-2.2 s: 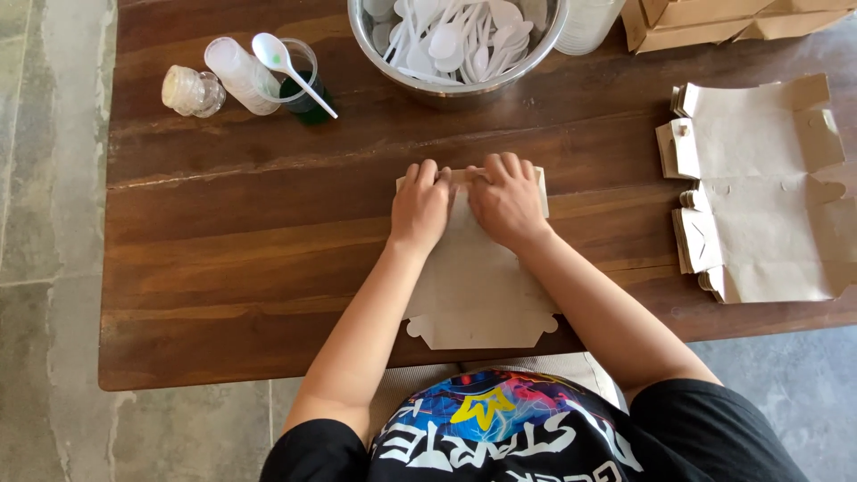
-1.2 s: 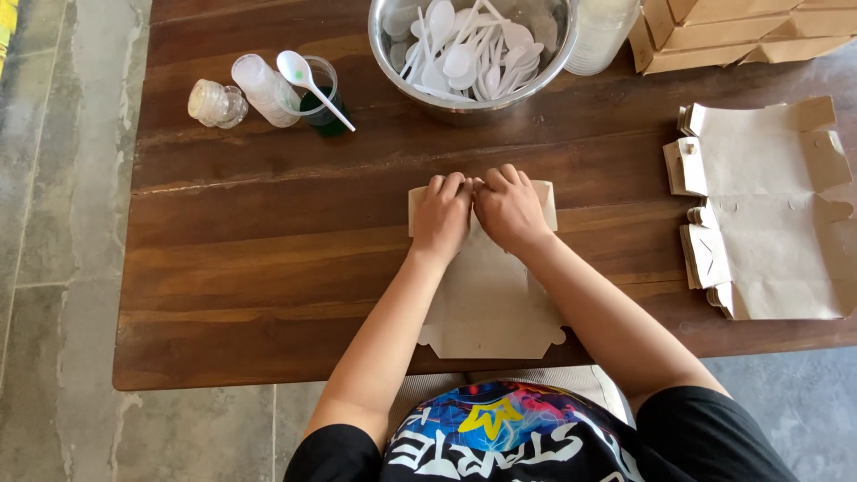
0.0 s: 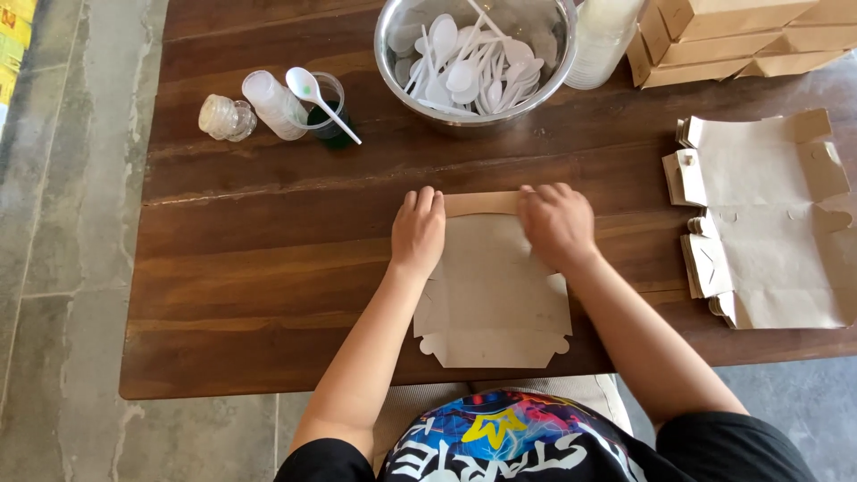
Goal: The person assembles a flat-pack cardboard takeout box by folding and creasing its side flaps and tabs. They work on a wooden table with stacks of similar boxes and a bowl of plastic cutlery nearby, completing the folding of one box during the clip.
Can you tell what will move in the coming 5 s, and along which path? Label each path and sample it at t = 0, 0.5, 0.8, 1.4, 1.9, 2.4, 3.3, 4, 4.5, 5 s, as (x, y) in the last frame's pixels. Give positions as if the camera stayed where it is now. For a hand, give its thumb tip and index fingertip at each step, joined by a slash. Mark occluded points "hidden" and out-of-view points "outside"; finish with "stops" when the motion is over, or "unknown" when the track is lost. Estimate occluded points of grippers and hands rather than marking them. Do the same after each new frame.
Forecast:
brown cardboard takeout box blank: (490, 278) (490, 280) (490, 279) (489, 280) (487, 278) (489, 279) (488, 280) (489, 280) (484, 262) (490, 243)
left hand: (436, 209)/(436, 199) (445, 210)/(445, 200) (437, 215)/(437, 208) (459, 214)/(456, 198) (460, 215)/(443, 193) (465, 218)/(441, 203) (469, 226)/(457, 187) (468, 232)/(439, 210) (446, 185)/(439, 190) (438, 242)/(404, 206)
right hand: (524, 196)/(530, 207) (519, 208)/(523, 210) (486, 203)/(479, 191) (486, 217)/(490, 199) (499, 215)/(516, 185) (496, 221)/(523, 190) (491, 225)/(488, 182) (493, 227)/(518, 183) (579, 251)/(592, 225) (544, 307)/(585, 262)

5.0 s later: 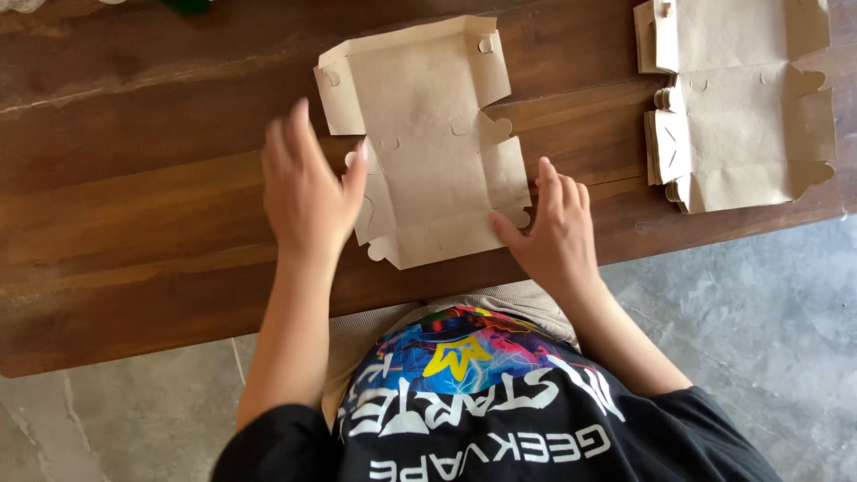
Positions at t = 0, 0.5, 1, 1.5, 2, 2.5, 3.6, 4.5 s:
left hand: (358, 151)/(301, 103) (470, 192)/(492, 145) (489, 195)/(503, 136) (438, 161)/(467, 161) (473, 205)/(459, 159) (470, 204)/(455, 162) stops
right hand: (494, 217)/(542, 160) (492, 220)/(528, 159) (495, 218)/(537, 154) (487, 218)/(479, 201) (483, 209)/(486, 205) (479, 211)/(485, 211) (472, 165)/(479, 177) (482, 192)/(493, 208)

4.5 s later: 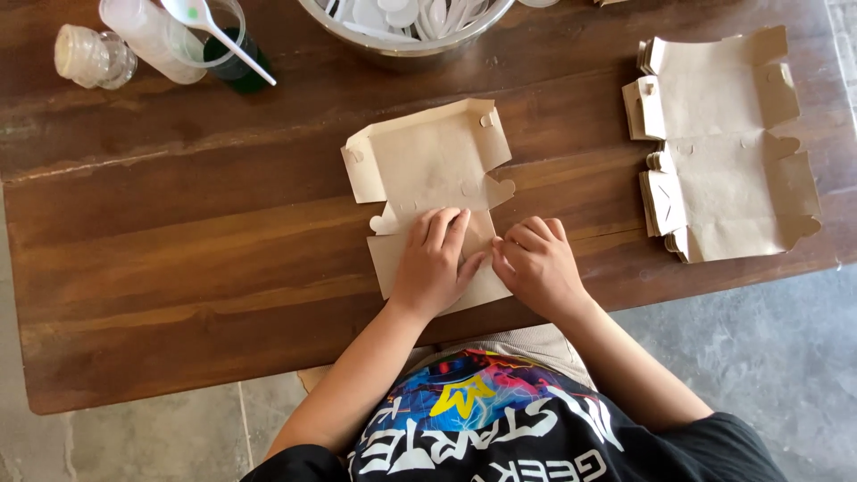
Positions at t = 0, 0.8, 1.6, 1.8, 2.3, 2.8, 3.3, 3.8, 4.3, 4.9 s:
left hand: (482, 254)/(466, 213) (481, 252)/(467, 214) (478, 255)/(468, 214) (481, 253)/(467, 214) (482, 252)/(468, 213) (480, 253)/(468, 213) (472, 268)/(460, 223) (411, 292)/(366, 257) (414, 279)/(376, 240) (439, 265)/(405, 217)
right hand: (496, 241)/(506, 255) (489, 224)/(501, 236) (484, 218)/(494, 225) (493, 245)/(500, 252) (490, 233)/(500, 241) (484, 214)/(496, 228) (490, 220)/(497, 229) (484, 229)/(495, 220) (479, 252)/(500, 225) (498, 267)/(527, 227)

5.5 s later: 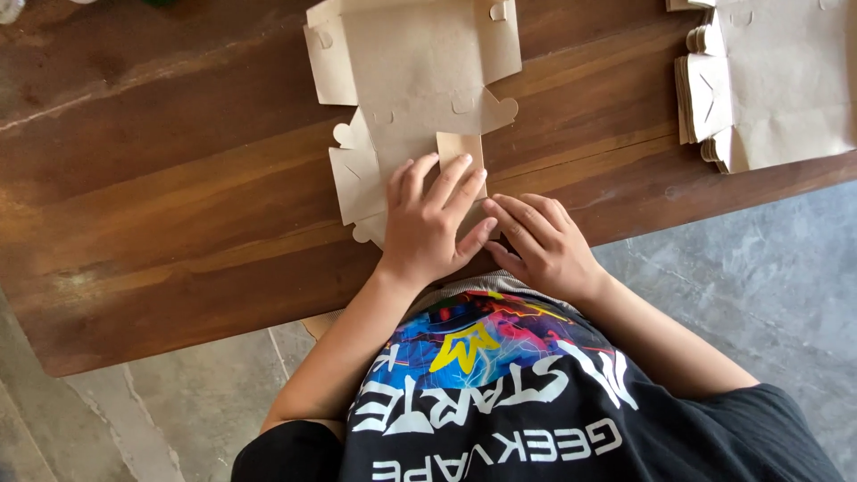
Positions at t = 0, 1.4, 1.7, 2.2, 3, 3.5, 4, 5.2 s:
left hand: (493, 219)/(481, 172) (485, 210)/(466, 145) (489, 208)/(467, 145) (489, 210)/(466, 145) (487, 219)/(465, 149) stops
right hand: (487, 241)/(485, 208) (475, 170)/(492, 178) (472, 141)/(478, 138) (498, 212)/(505, 214) (486, 195)/(496, 197) (497, 226)/(507, 233) (478, 149)/(494, 164) (484, 179)/(499, 190)

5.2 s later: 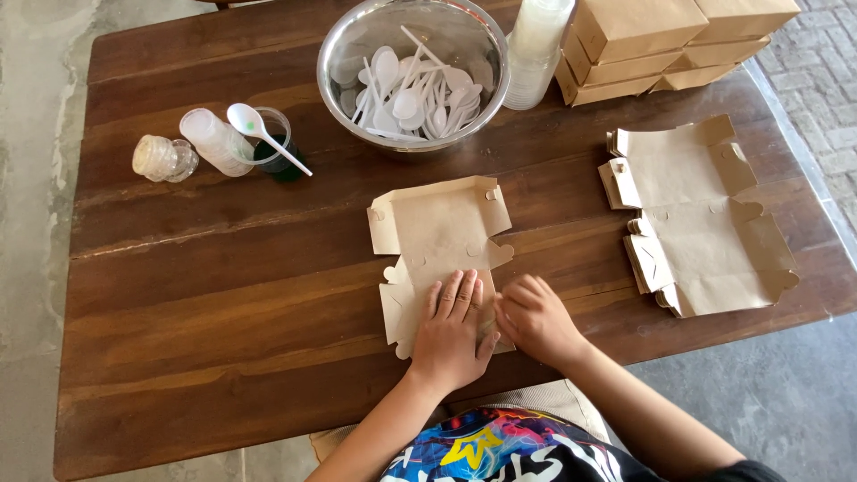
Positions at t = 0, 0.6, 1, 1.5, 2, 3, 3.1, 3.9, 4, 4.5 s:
right hand: (494, 303)/(505, 313) (502, 332)/(516, 341) (492, 302)/(508, 315) (490, 280)/(504, 294) (497, 326)/(509, 336) (484, 273)/(490, 279) (487, 277)/(498, 290) (488, 292)/(499, 300) (498, 329)/(510, 335) (482, 271)/(496, 281)

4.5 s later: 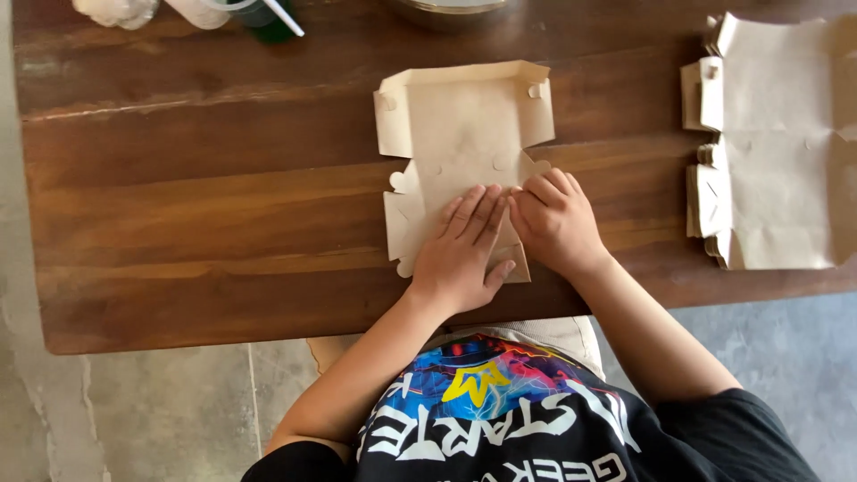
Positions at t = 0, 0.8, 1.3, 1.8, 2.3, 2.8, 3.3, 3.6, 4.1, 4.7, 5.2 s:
left hand: (514, 265)/(504, 200) (513, 261)/(506, 200) (512, 261)/(505, 199) (513, 264)/(505, 201) (504, 269)/(496, 208) (389, 270)/(371, 231) (463, 283)/(449, 242) (461, 258)/(429, 206) (462, 297)/(433, 237) (457, 308)/(432, 248) (457, 287)/(430, 228)
right hand: (510, 194)/(524, 207) (517, 210)/(525, 225) (516, 219)/(524, 229) (519, 266)/(531, 274) (507, 219)/(516, 222) (453, 273)/(455, 213) (453, 272)/(446, 217) stops

